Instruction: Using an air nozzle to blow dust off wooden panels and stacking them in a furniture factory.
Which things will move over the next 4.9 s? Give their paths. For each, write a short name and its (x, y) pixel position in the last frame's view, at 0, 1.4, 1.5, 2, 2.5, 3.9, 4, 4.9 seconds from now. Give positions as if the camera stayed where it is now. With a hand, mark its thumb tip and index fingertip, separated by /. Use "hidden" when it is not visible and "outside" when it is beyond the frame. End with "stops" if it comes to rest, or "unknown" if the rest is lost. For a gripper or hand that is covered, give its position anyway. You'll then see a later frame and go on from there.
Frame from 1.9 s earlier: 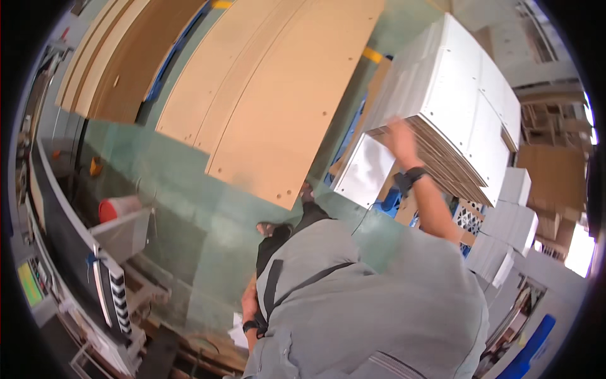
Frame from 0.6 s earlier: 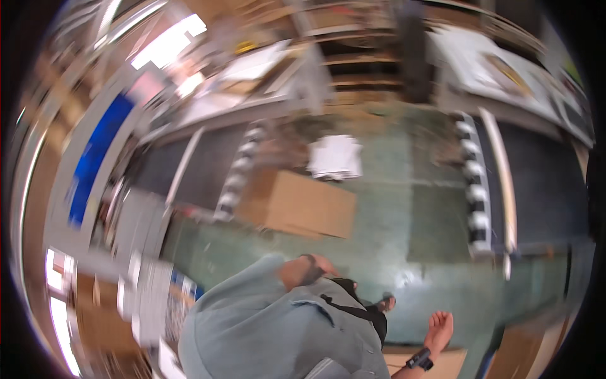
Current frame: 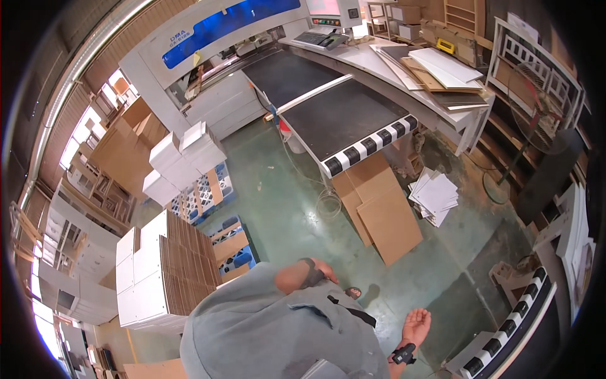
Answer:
left hand: (336, 284)/(332, 285) (346, 278)/(346, 279) (333, 275)/(334, 274) (329, 273)/(330, 275) (321, 277)/(322, 277) (427, 235)/(423, 238) (436, 226)/(432, 231) (470, 232)/(467, 237)
right hand: (431, 314)/(425, 314) (322, 366)/(320, 364) (324, 368)/(322, 367) (359, 364)/(358, 364) (467, 323)/(450, 333) (557, 130)/(553, 130) (552, 120)/(549, 120) (527, 117)/(529, 121)

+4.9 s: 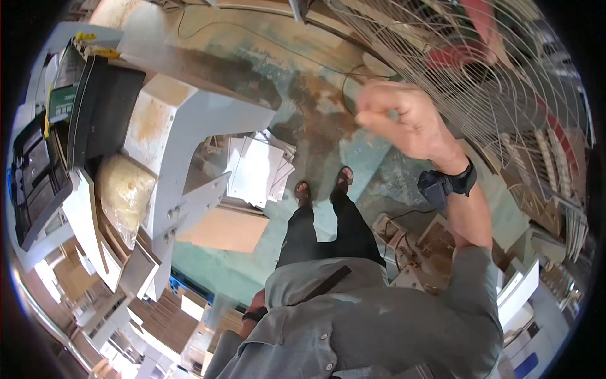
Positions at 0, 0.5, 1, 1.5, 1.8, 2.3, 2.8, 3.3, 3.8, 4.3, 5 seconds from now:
left hand: (271, 291)/(273, 288) (241, 274)/(248, 268) outside outside outside (202, 375)/(198, 372) (199, 376)/(196, 370) (200, 329)/(209, 331) (173, 312)/(180, 316) (92, 322)/(87, 312) (64, 268)/(62, 258)
right hand: (363, 125)/(381, 128) (332, 216)/(345, 218) (307, 241)/(321, 244) (254, 256)/(260, 250) (240, 307)/(242, 299) (227, 347)/(229, 341) (205, 367)/(207, 364) (169, 338)/(170, 334) (158, 296)/(160, 288) (137, 270)/(139, 267) (94, 243)/(96, 242)

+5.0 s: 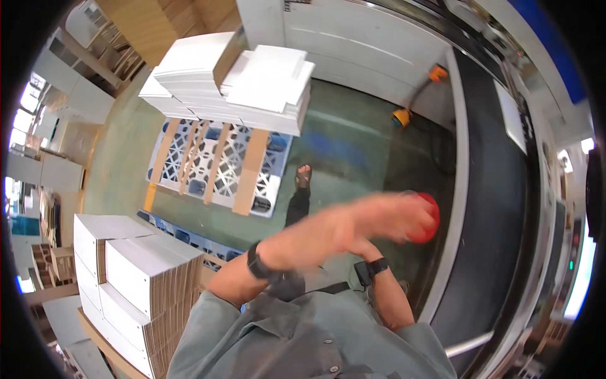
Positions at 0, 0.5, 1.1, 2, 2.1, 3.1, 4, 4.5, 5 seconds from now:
white grooved panel: (267, 78) (262, 83) (300, 74) (463, 72) (464, 72) (479, 70) (501, 80) (504, 86) (506, 93)
white panel with drilled holes: (511, 116) (511, 116) (511, 116) (509, 115) (510, 115) (508, 174) stops
left hand: (353, 229)/(401, 194) (241, 108)/(225, 107) (276, 109)/(274, 117) (444, 62)/(443, 63) (445, 63)/(444, 63) (454, 77)/(466, 75) (487, 88)/(493, 86) stops
right hand: (329, 236)/(330, 239) (297, 116)/(297, 123) (328, 97)/(324, 101) (500, 125)/(510, 128) (500, 125)/(509, 127) (479, 172)/(492, 183) (478, 175)/(491, 186) (488, 175)/(498, 189) (483, 179)/(496, 189)

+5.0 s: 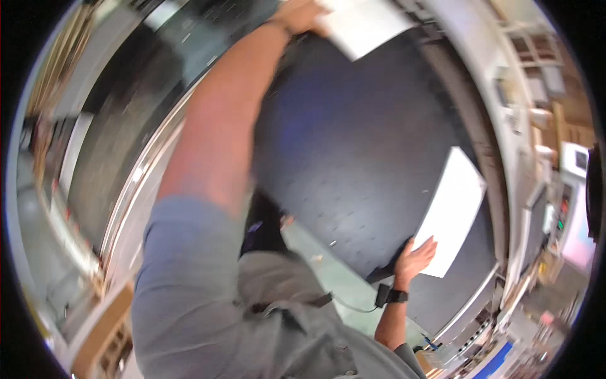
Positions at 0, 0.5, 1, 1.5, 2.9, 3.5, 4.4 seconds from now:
white grooved panel: (365, 21) (353, 1) (347, 4) (400, 36) stops
white panel with drilled holes: (452, 211) (465, 218) (466, 236) (441, 268) (463, 302) (464, 303) (470, 309)
blue air blow gun: hidden hidden (433, 343) (433, 343) (433, 343) (431, 339) (478, 304)
left hand: (318, 31)/(323, 9) (305, 30)/(313, 8) (294, 26)/(305, 4) (342, 57)/(337, 38) (442, 292)/(456, 278) (436, 301)/(449, 291) (452, 290)/(459, 280)
right hand: (412, 239)/(434, 236) (403, 236)/(427, 235) (396, 243)/(421, 241) (374, 273)/(400, 270) (439, 331)/(437, 327) (425, 338)/(428, 333) (474, 310)/(479, 308)

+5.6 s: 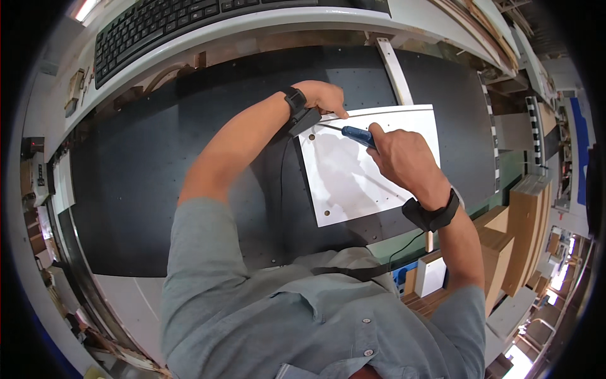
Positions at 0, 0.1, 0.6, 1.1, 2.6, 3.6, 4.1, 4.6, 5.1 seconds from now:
blue air blow gun: (358, 135) (356, 136) (345, 139) (360, 140) (422, 144) (429, 222) (423, 224) (420, 247) (430, 231)
left hand: (345, 121)/(333, 117) (344, 124)/(334, 120) (345, 123)/(337, 121) (347, 122)/(340, 121) (340, 122)/(332, 120) (340, 117)/(330, 117) (339, 117)/(331, 117) (338, 110)/(340, 96) (363, 202)/(378, 171)
right hand: (376, 150)/(384, 142) (374, 149)/(381, 145) (362, 153)/(370, 146) (375, 155)/(383, 146) (426, 159)/(436, 150) (429, 237)/(440, 227) (424, 239)/(434, 229) (413, 255)/(416, 244) (418, 233)/(422, 219)

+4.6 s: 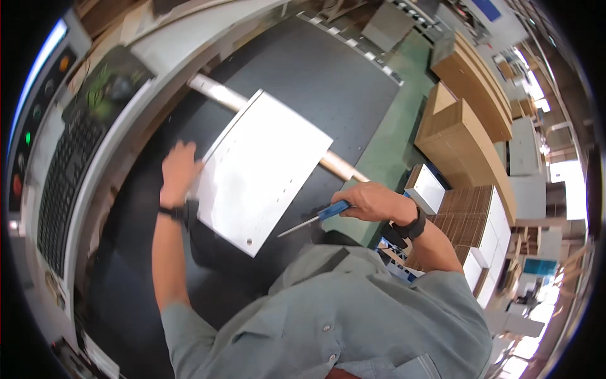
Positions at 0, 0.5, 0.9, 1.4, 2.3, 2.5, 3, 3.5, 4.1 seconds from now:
white panel with drilled holes: (259, 171) (255, 169) (245, 157) (245, 157) hidden hidden hidden hidden hidden
blue air blow gun: (333, 209) (356, 178) (355, 176) (355, 176) hidden hidden hidden hidden hidden
left hand: (201, 167)/(194, 156) (279, 210)/(266, 179) (297, 177)/(282, 164) (437, 132)/(435, 125) (433, 48)/(431, 47) (429, 29)/(426, 28) outside outside outside
right hand: (345, 215)/(339, 205) (353, 187)/(345, 173) (398, 202)/(393, 193) (421, 168)/(415, 168) (436, 58)/(434, 57) (433, 40)/(431, 39) (415, 3)/(416, 3) (409, 4)/(412, 7) (413, 9)/(413, 14)

